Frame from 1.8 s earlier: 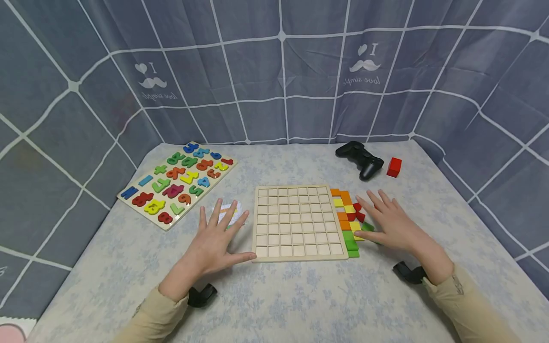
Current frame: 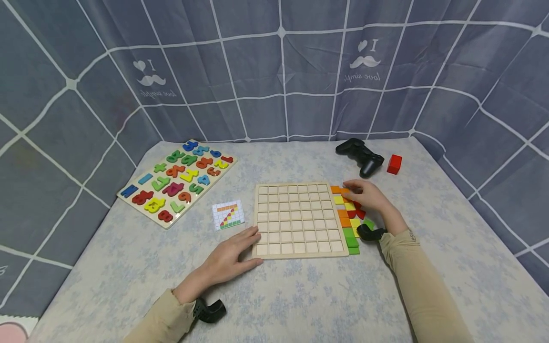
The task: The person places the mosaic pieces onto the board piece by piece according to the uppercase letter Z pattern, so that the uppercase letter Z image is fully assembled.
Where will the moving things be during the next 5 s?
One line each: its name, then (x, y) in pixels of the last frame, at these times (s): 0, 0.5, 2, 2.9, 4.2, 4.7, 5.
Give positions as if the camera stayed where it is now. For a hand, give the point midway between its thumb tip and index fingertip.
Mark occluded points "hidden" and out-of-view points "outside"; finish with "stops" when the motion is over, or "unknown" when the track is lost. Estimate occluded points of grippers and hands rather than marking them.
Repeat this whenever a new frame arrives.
orange square tile: (345, 191) (345, 191) (274, 197) stops
right hand: (341, 189) (342, 188) (270, 192) (276, 190) (333, 178) (334, 183) (333, 186)

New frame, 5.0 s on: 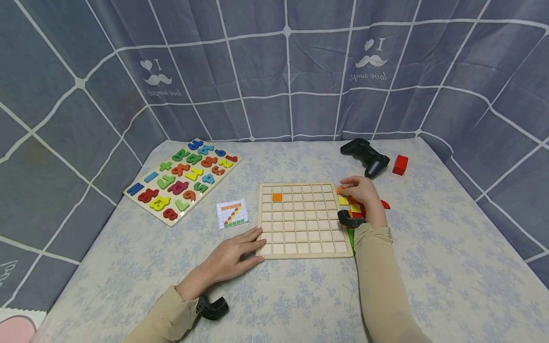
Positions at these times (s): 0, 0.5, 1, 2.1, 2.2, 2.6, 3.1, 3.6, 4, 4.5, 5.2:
orange square tile: (340, 190) (344, 185) (296, 186) (287, 197) stops
orange square tile: (353, 201) (353, 201) (353, 201) (353, 201) (353, 201) (353, 201) (353, 201) (353, 201) (352, 199) (328, 187) (297, 197)
right hand: (337, 186) (339, 185) (295, 182) (312, 186) (320, 186) (337, 187) (348, 190) (348, 197) (348, 198) (325, 185) (295, 195)

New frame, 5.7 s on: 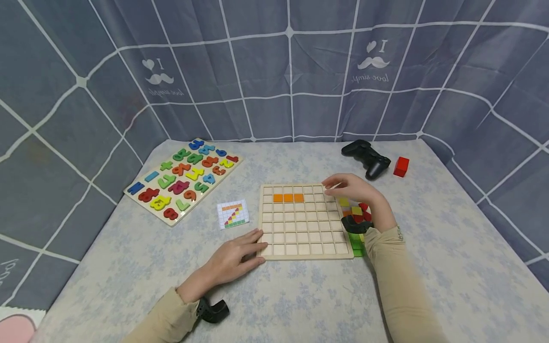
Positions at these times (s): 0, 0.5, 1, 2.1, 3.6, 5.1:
orange square tile: (348, 216) (348, 216) (348, 215) (331, 197) (309, 197) (309, 197)
right hand: (321, 189) (336, 205) (343, 211) (330, 198) (315, 194) (347, 225)

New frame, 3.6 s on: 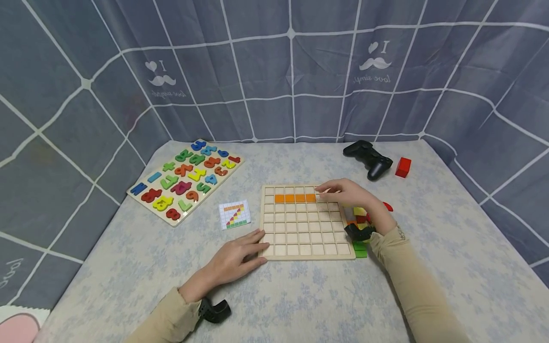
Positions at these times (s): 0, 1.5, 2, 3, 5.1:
orange square tile: hidden (352, 226) (353, 225) (321, 197) (320, 198)
yellow square tile: (345, 203) (345, 203) (345, 203) hidden (339, 193)
right hand: (316, 194) (349, 226) (351, 227) (318, 194) (336, 195)

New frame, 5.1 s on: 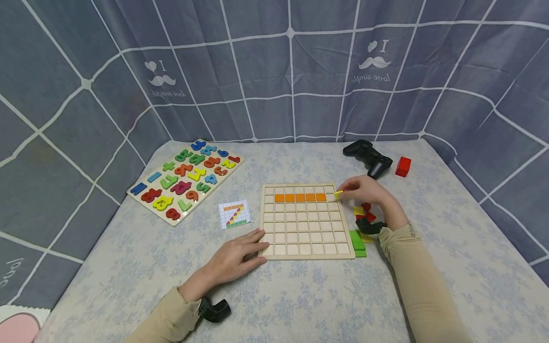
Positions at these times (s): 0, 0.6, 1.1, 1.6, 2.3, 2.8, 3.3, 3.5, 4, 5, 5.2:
yellow square tile: (339, 192) (322, 205) stops
red quarter-circle tile: (366, 206) (366, 206) (366, 206) (366, 206) (366, 206) (365, 204) (324, 192) (313, 201) (312, 206) stops
right hand: (336, 195) (321, 204) (340, 198) (357, 199) (362, 206) (358, 206) (320, 195) (310, 198) (311, 202) (349, 203) (351, 205)

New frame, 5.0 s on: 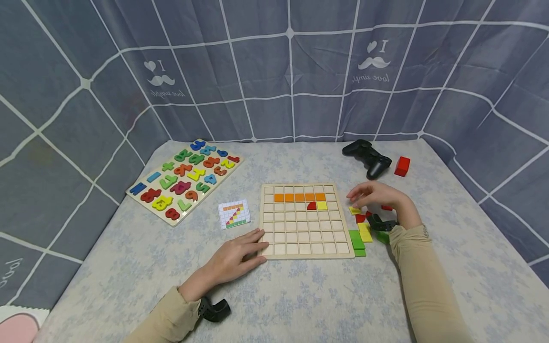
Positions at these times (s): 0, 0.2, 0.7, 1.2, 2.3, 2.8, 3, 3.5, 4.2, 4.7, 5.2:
yellow square tile: (355, 210) (355, 210) (354, 209) (355, 209) (313, 215) stops
red quarter-circle tile: (387, 207) (387, 207) (387, 207) (387, 207) (387, 207) (387, 207) (387, 207) (387, 207) (386, 205) (380, 203) (366, 201)
right hand: (348, 203) (350, 204) (350, 208) (352, 210) (312, 212) (342, 202) (354, 200) (378, 197) (387, 204) (378, 205) (364, 201)

